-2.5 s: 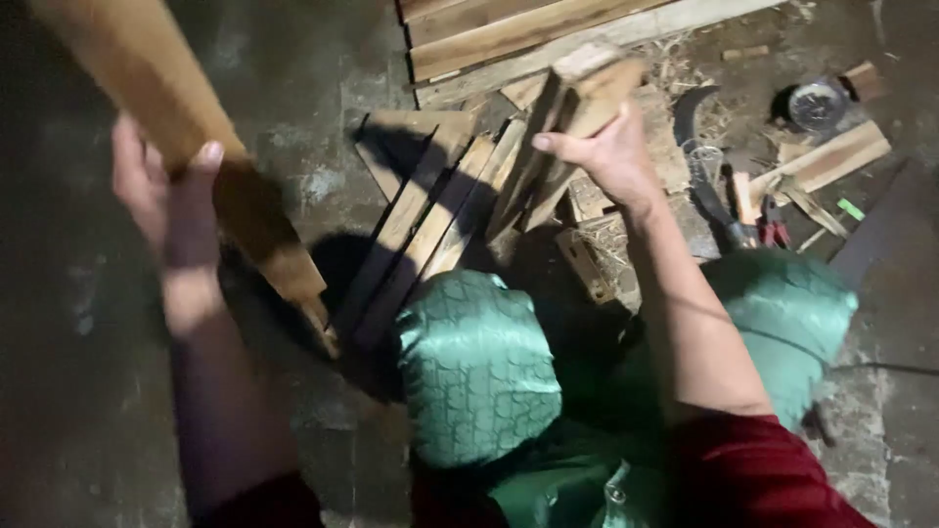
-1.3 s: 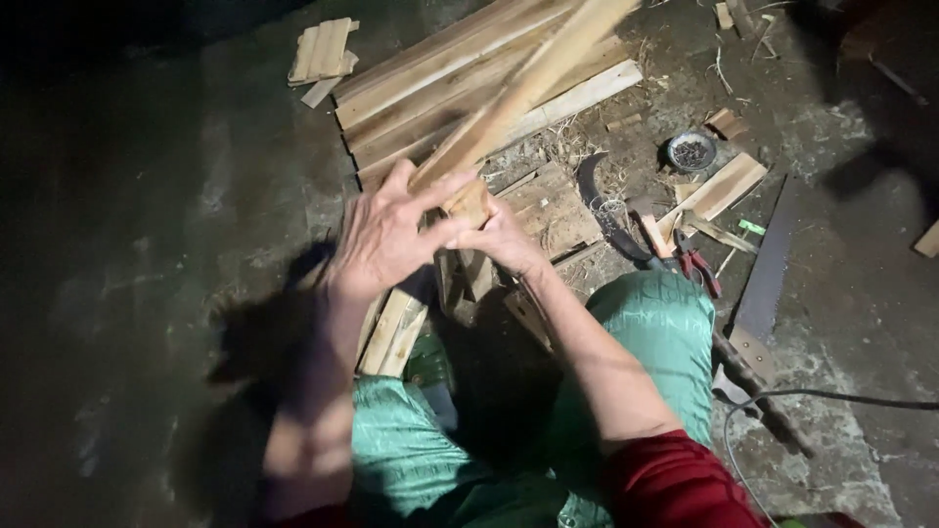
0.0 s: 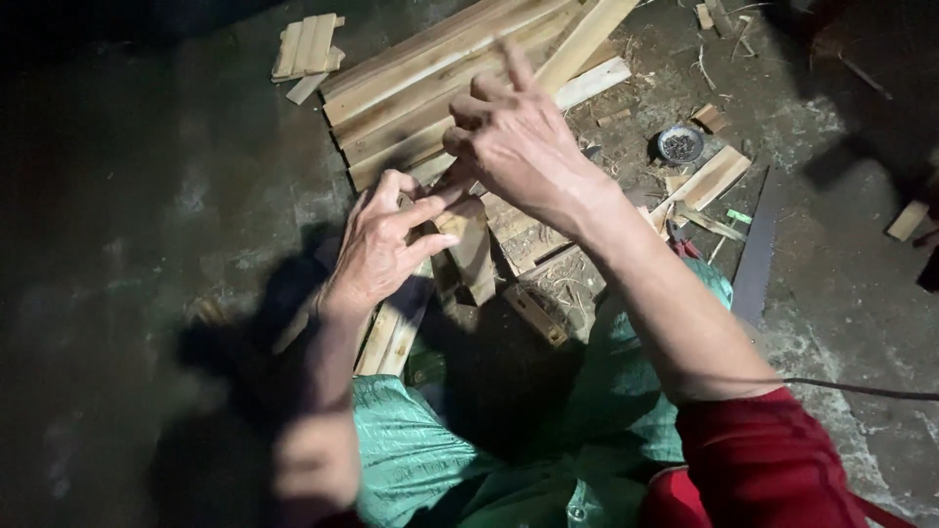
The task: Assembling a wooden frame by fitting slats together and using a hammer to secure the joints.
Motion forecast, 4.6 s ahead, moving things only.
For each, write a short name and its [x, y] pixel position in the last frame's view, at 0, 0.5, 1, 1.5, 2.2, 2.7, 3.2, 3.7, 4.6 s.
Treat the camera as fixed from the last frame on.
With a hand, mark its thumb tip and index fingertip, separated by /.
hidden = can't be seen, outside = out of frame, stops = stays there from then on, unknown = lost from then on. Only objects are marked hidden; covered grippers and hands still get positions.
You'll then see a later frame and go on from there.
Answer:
long wide wooden plank: [565, 62] [576, 88] [597, 94] [386, 238] [404, 234] [401, 210] [406, 164] [410, 166] [415, 192]
short yellowish wooden slat: [469, 246] [463, 249] [437, 246] [448, 247] [477, 233] [486, 220] [493, 211] [497, 216] [486, 221]
short pale wooden slat: [437, 249] [432, 252] [401, 238] [417, 227] [418, 226] [374, 256] [365, 262] [355, 262] [358, 291]
left hand: [453, 240]/[445, 207] [445, 242]/[446, 194] [419, 237]/[409, 195] [412, 178]/[472, 192] [416, 198]/[396, 181] [348, 219]/[340, 223] [326, 225]/[295, 216] [288, 215]/[256, 212] [307, 234]/[277, 235]
right hand: [488, 134]/[468, 149] [455, 175]/[465, 170] [587, 70]/[597, 67] [476, 214]/[475, 201] [494, 213]/[499, 202] [508, 196]/[513, 181] [516, 169]/[518, 151] [519, 170]/[529, 155] [488, 192]/[481, 153]

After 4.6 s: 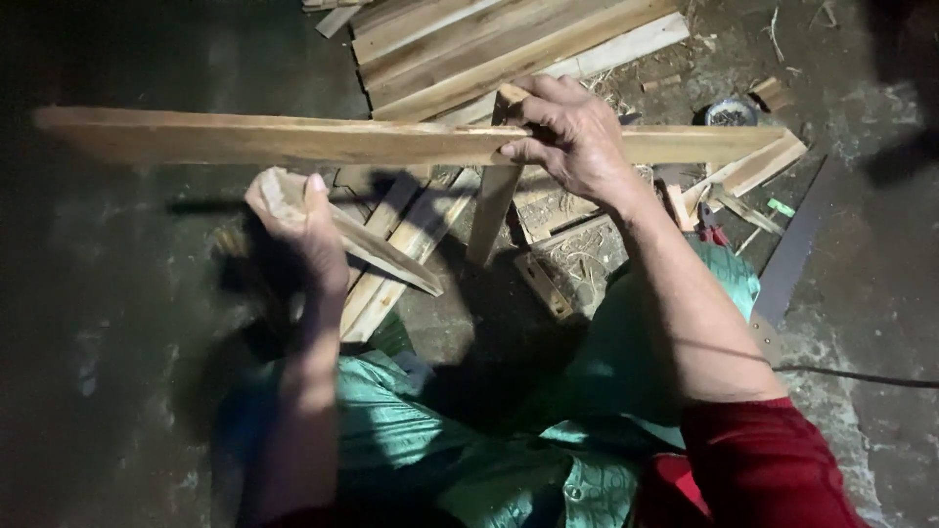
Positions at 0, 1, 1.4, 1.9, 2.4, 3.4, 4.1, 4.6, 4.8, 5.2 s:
long wide wooden plank: [425, 144] [571, 169] [567, 168] [569, 166] [567, 168] [473, 224] [458, 227] [448, 234] stops
short yellowish wooden slat: [497, 183] [558, 188] [562, 188] [567, 184] [567, 185] [553, 173] [737, 120] [789, 189] [707, 187] [698, 184]
short pale wooden slat: [359, 242] [347, 233] [349, 234] [356, 232] [357, 236] [346, 242] [333, 240] [324, 243] stops
left hand: [312, 177]/[281, 175] [339, 219]/[290, 163] [366, 245]/[308, 168] [375, 239]/[305, 166] [361, 256]/[316, 175] [328, 244]/[281, 192] [299, 245]/[254, 201] [284, 239]/[243, 197] [290, 237]/[250, 195] [291, 234]/[249, 191]
right hand: [503, 152]/[501, 107] [686, 150]/[665, 138] [676, 150]/[681, 132] [684, 140]/[683, 119] [688, 141]/[680, 117] [593, 113]/[604, 84] [898, 73]/[919, 65] outside [787, 93]/[813, 101] [727, 152]/[751, 131]

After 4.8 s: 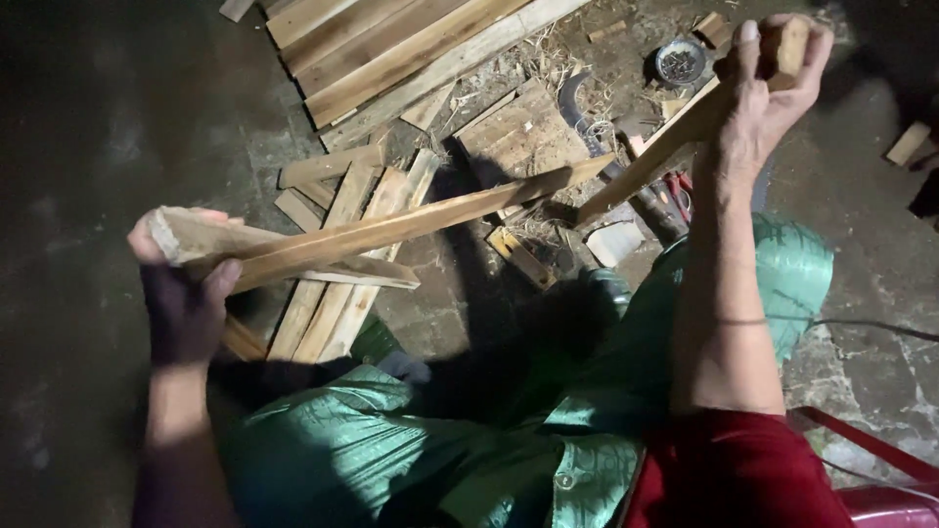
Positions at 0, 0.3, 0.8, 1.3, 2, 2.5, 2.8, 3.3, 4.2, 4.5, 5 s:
long wide wooden plank: [418, 221] [413, 222] [414, 222] [414, 229] [410, 217] [400, 219] [418, 211] [463, 96] [447, 43] [484, 73] [541, 98]
short yellowish wooden slat: [682, 132] [670, 131] [684, 129] [661, 133] [534, 232] [520, 249] [520, 249] [520, 249] [520, 249] [525, 248] [506, 269]
short pale wooden slat: [286, 254] [282, 254] [288, 252] [298, 260] [294, 246] [294, 247] [290, 248] [245, 314] [349, 306] stops
left hand: [237, 258]/[178, 218] [238, 254]/[176, 213] [242, 254]/[183, 209] [255, 265]/[196, 213] [261, 247]/[191, 190] [263, 249]/[187, 191] [221, 231]/[191, 196] [73, 386]/[37, 357] [342, 274]/[345, 243] [522, 290]/[519, 254] [493, 299]/[494, 275]
right hand: [751, 20]/[777, 26] [694, 92]/[715, 67] [712, 98]/[736, 55] [683, 108]/[714, 74] [615, 168]/[609, 189] [485, 194]/[489, 157] [497, 195]/[513, 184] [534, 38]/[537, 56] [577, 75]/[593, 60] [572, 99]/[587, 87] [576, 116]/[597, 112]

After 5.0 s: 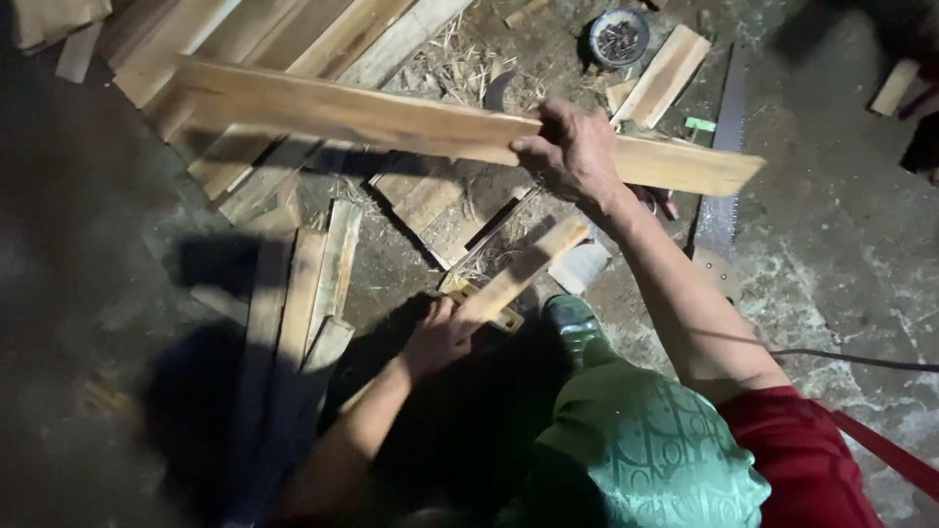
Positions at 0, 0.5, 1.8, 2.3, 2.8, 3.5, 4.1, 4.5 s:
long wide wooden plank: [462, 132] [525, 222] [470, 255] [491, 243] [482, 268] [442, 183] [480, 256] [495, 287]
short yellowish wooden slat: [469, 312] [390, 327] [422, 227] [443, 227] [382, 133] [295, 233] [239, 302] [248, 379]
left hand: [464, 340]/[460, 312] [340, 396]/[346, 350] [393, 268]/[403, 236] [415, 285]/[407, 244] [390, 250]/[350, 209] [364, 265]/[290, 240] [298, 290]/[262, 279] [264, 342]/[230, 307]
right hand: [508, 147]/[532, 135] [536, 216]/[543, 213] [419, 291]/[420, 292] [448, 277]/[438, 267] [564, 210]/[601, 209] [504, 120]/[483, 132] unknown

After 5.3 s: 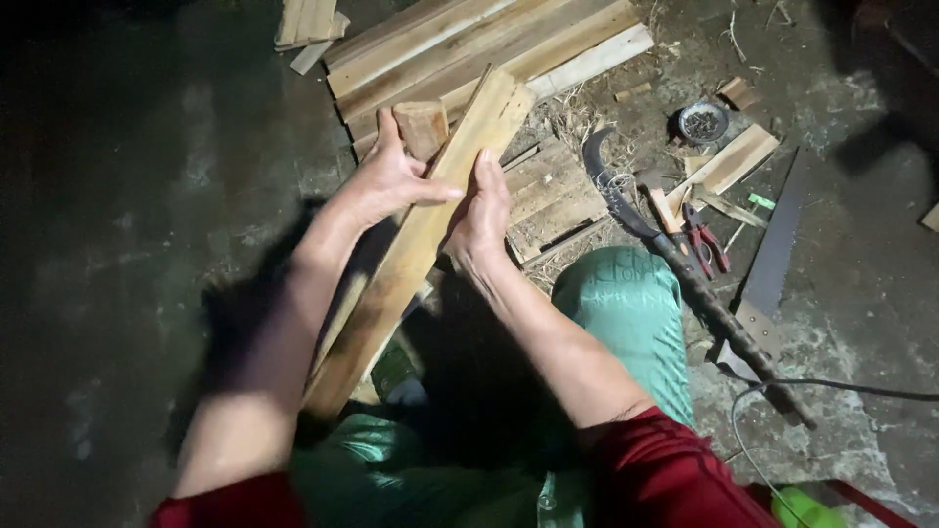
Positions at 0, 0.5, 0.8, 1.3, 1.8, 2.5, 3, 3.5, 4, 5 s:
long wide wooden plank: [423, 235] [428, 213] [433, 209] [446, 238] [475, 219] [305, 279] [316, 284] [387, 247] [392, 254] [417, 238]
short yellowish wooden slat: [425, 154] [432, 163] [433, 168] [439, 167] [426, 177] [445, 194] [444, 184] [444, 190] [439, 192] [530, 130]
left hand: [460, 198]/[380, 117] [449, 159]/[376, 91] [449, 163]/[372, 96] [462, 153]/[407, 113] [395, 106]/[395, 115] [428, 120]/[417, 135] [457, 187]/[427, 140] [460, 184]/[441, 106] [452, 189]/[428, 129] [428, 231]/[408, 211]
right hand: [488, 144]/[479, 142] [481, 139]/[470, 134] [506, 87]/[570, 39] [468, 75]/[504, 112] [579, 24]/[601, 87] [462, 88]/[471, 138] [449, 102]/[465, 154] [425, 172]/[422, 89] [423, 165]/[405, 106] [556, 70]/[553, 64]

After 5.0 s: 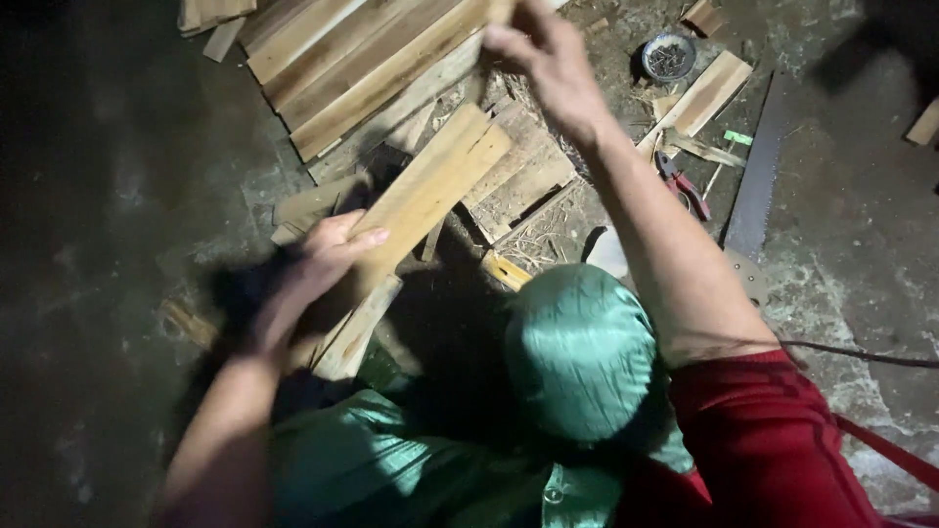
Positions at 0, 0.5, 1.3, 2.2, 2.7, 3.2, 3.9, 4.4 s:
long wide wooden plank: [374, 242] [355, 223] [358, 151] [375, 114] [354, 142] [345, 183] [382, 132] [410, 139]
short yellowish wooden slat: [472, 110] [506, 191] [499, 250] [508, 237] [504, 245] [503, 239] [516, 225] [521, 221]
left hand: [383, 235]/[360, 211] [412, 193]/[404, 192] [455, 142]/[455, 129] [468, 131]/[472, 116] [445, 150]/[448, 133] [437, 163]/[434, 154] [479, 143]/[470, 133] [471, 161]/[462, 140]
right hand: [490, 36]/[486, 27] [610, 91]/[604, 103] [552, 134]/[550, 140] [552, 140]/[549, 146] [545, 135]/[551, 150] [558, 128]/[552, 139] [568, 121]/[560, 123] [548, 150]/[553, 134]

